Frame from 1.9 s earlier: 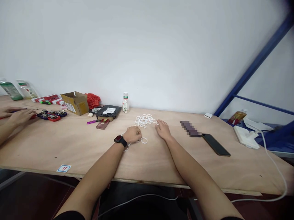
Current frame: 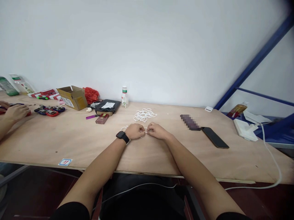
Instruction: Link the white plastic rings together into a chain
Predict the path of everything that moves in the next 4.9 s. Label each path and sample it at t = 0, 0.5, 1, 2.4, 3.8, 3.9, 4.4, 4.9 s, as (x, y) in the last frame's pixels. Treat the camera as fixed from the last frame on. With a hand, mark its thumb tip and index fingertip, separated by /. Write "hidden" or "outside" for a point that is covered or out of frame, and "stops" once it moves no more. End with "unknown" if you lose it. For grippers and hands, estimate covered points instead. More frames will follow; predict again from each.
chain of white plastic rings: (143, 131) (139, 133) stops
left hand: (144, 132)/(144, 132) (144, 125)/(145, 127) (140, 123)/(142, 123) (146, 125)/(146, 124) (147, 126)/(146, 127) (147, 124)/(146, 124) (146, 122)/(145, 123) (136, 120)/(136, 119)
right hand: (147, 133)/(146, 133) (145, 127)/(145, 128) (146, 125)/(143, 121) (150, 118)/(149, 119) (148, 121)/(147, 122) (147, 122)/(146, 123) (146, 121)/(145, 123) (147, 126)/(145, 125)

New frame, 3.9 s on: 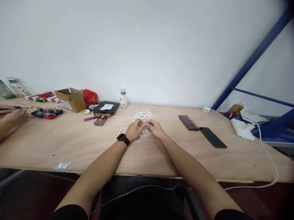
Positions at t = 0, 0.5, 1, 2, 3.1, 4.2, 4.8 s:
white plastic ring: hidden hidden hidden hidden (157, 119) (142, 122) (144, 122)
left hand: (146, 125)/(145, 125) (145, 123)/(144, 125) (135, 121)/(135, 120) (145, 124)/(146, 122) (146, 131)/(147, 133) (145, 125)/(145, 126) (144, 125)/(144, 128)
right hand: (146, 123)/(145, 124) (145, 122)/(144, 124) (146, 127)/(144, 126) (146, 125)/(145, 122) (157, 120)/(156, 117) (145, 124)/(144, 123) (146, 125)/(145, 126)

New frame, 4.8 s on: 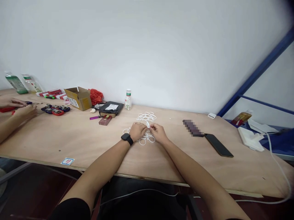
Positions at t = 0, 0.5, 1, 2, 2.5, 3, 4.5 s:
left hand: (148, 128)/(147, 130) (145, 125)/(145, 124) (149, 133)/(145, 135) (149, 128)/(149, 129) (146, 128)/(146, 129) (148, 129)/(148, 128) (150, 130)/(147, 130)
right hand: (150, 128)/(148, 128) (154, 125)/(151, 122) (153, 124)/(151, 124) (150, 127)/(147, 127) (155, 127)/(152, 122) (152, 126)/(150, 126) (156, 124)/(153, 119)

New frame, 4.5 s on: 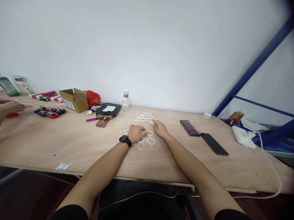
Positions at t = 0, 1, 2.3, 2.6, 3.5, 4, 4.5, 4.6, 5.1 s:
left hand: (148, 131)/(145, 131) (146, 129)/(146, 131) (147, 128)/(147, 131) (145, 129)/(145, 131) (151, 136)/(147, 134) (149, 130)/(149, 131) (149, 129)/(148, 131) (149, 129)/(148, 130) (141, 128)/(140, 125)
right hand: (154, 124)/(151, 120) (153, 120)/(151, 119) (147, 128)/(146, 128) (149, 129)/(146, 127) (154, 122)/(152, 121) (150, 130)/(148, 129) (150, 129)/(148, 129) (150, 129)/(148, 128) (149, 132)/(148, 131)

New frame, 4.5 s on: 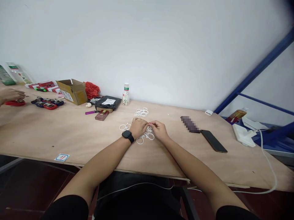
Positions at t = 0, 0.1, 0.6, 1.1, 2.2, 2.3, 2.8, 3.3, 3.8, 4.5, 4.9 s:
left hand: (149, 124)/(148, 126) (149, 124)/(148, 125) (141, 122)/(139, 119) (141, 121)/(139, 119) (152, 124)/(153, 124) (151, 123)/(152, 120) (150, 122)/(152, 121) (149, 123)/(150, 121) (149, 123)/(149, 122) (149, 124)/(149, 122) (148, 125)/(149, 123)
right hand: (150, 124)/(148, 124) (151, 124)/(148, 123) (149, 127)/(148, 125) (150, 127)/(148, 127) (153, 125)/(150, 122) (153, 124)/(151, 122) (153, 124)/(152, 127) stops

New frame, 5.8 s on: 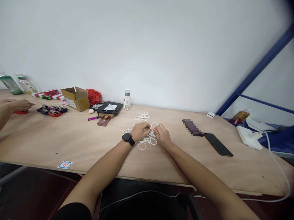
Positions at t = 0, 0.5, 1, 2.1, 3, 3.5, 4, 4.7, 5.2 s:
white plastic ring: hidden hidden hidden hidden (146, 121) (150, 123) (152, 124) (152, 122) (154, 122)
left hand: (151, 130)/(151, 129) (151, 130)/(151, 131) (152, 129)/(151, 129) (153, 128)/(154, 128) (153, 138)/(149, 130) (149, 126)/(148, 119) (147, 128)/(148, 125) (147, 125)/(145, 126) (144, 124)/(142, 120)
right hand: (154, 129)/(154, 132) (154, 129)/(154, 133) (154, 127)/(155, 132) (155, 126)/(154, 129) (150, 122)/(147, 120) (153, 126)/(152, 125) (154, 125)/(152, 124) (153, 125)/(153, 123) (150, 130)/(149, 129)

